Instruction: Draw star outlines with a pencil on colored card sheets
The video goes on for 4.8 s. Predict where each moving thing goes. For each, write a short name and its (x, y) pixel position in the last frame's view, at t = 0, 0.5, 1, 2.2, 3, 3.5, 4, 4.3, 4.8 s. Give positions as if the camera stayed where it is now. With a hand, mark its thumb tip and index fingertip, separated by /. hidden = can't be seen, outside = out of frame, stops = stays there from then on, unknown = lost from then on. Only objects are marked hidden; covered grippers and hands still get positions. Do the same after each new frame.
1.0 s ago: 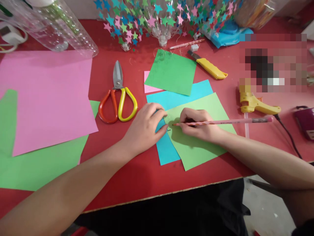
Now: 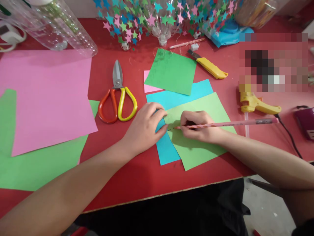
pink pencil with eraser: (226, 124) (226, 112) (221, 123) (219, 125) (228, 121) (219, 130) (219, 132) (224, 131) (228, 130)
right hand: (184, 128)/(188, 131) (182, 118)/(187, 121) (183, 130)/(185, 131) (179, 127)/(183, 128) (184, 130)/(189, 132) (178, 132)/(182, 134) (178, 132)/(181, 133) (180, 130)/(185, 131) (182, 129)/(188, 130)

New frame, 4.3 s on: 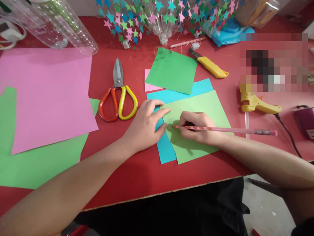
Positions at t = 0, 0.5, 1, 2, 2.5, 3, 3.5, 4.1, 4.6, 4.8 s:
pink pencil with eraser: (225, 130) (229, 129) (225, 134) (228, 130) (220, 125) (221, 125) (225, 125) (227, 123) (220, 130) (219, 131)
right hand: (180, 129)/(185, 130) (182, 128)/(188, 129) (182, 133)/(186, 135) (183, 133)/(183, 133) (181, 136)/(183, 137) (179, 130)/(183, 132) (181, 131)/(185, 133) (183, 134)/(188, 134) (178, 134)/(182, 135) (177, 133)/(181, 135)

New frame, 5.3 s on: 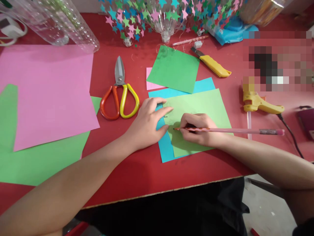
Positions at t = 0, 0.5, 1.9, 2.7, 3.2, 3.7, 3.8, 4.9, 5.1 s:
pink pencil with eraser: (229, 130) (233, 128) (238, 113) (224, 127) (225, 126) (230, 126) (232, 125) (224, 132) (223, 134)
right hand: (182, 130)/(186, 132) (185, 129)/(189, 132) (184, 121)/(188, 125) (184, 135)/(186, 137) (182, 130)/(185, 131) (185, 131)/(189, 132) (186, 133)/(190, 133) (181, 134)/(185, 135) (181, 134)/(183, 136)

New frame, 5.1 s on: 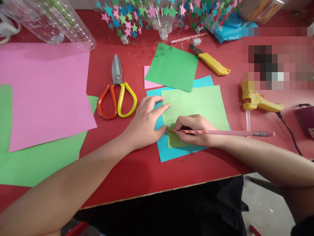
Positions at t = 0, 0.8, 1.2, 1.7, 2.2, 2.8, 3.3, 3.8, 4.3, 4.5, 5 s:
pink pencil with eraser: (222, 132) (232, 131) (234, 132) (230, 139) (228, 138) (227, 124) (223, 126) (225, 126) (232, 123) (231, 123) (225, 128)
right hand: (180, 133)/(182, 135) (183, 130)/(187, 132) (185, 131)/(189, 133) (183, 136)/(185, 139) (182, 136)/(184, 139) (183, 134)/(184, 135) (180, 134)/(184, 136) (179, 130)/(183, 131) (183, 133)/(188, 134) (185, 134)/(189, 135) (180, 134)/(184, 136)

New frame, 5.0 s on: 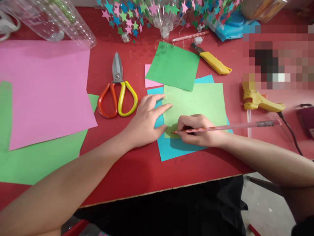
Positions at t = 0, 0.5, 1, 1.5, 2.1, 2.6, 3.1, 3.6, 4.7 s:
pink pencil with eraser: (226, 127) (222, 132) (231, 131) (235, 129) (233, 136) (229, 139) (217, 130) (248, 138) (223, 105)
small light green card sheet: (194, 111) (194, 111) (194, 111) (194, 111) (194, 111) (194, 111) (194, 111) (193, 125) (196, 130)
left hand: (166, 123)/(173, 106) (166, 123)/(173, 106) (167, 123)/(173, 106) (166, 123)/(173, 107) (166, 123)/(172, 106) (166, 123)/(172, 106) (164, 119)/(171, 104) (162, 115)/(169, 107) (165, 114)/(173, 116)
right hand: (180, 134)/(185, 136) (178, 133)/(181, 136) (183, 131)/(186, 134) (185, 130)/(189, 132) (184, 135)/(188, 138) (181, 137)/(185, 141) (184, 112)/(178, 109) (182, 123)/(177, 124) (183, 112)/(186, 115)

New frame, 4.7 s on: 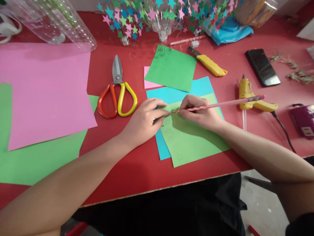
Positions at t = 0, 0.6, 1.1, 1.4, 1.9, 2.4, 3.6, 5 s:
pink pencil with eraser: (218, 105) (216, 106) (222, 104) (225, 103) (218, 108) (214, 110) (223, 111) (221, 116)

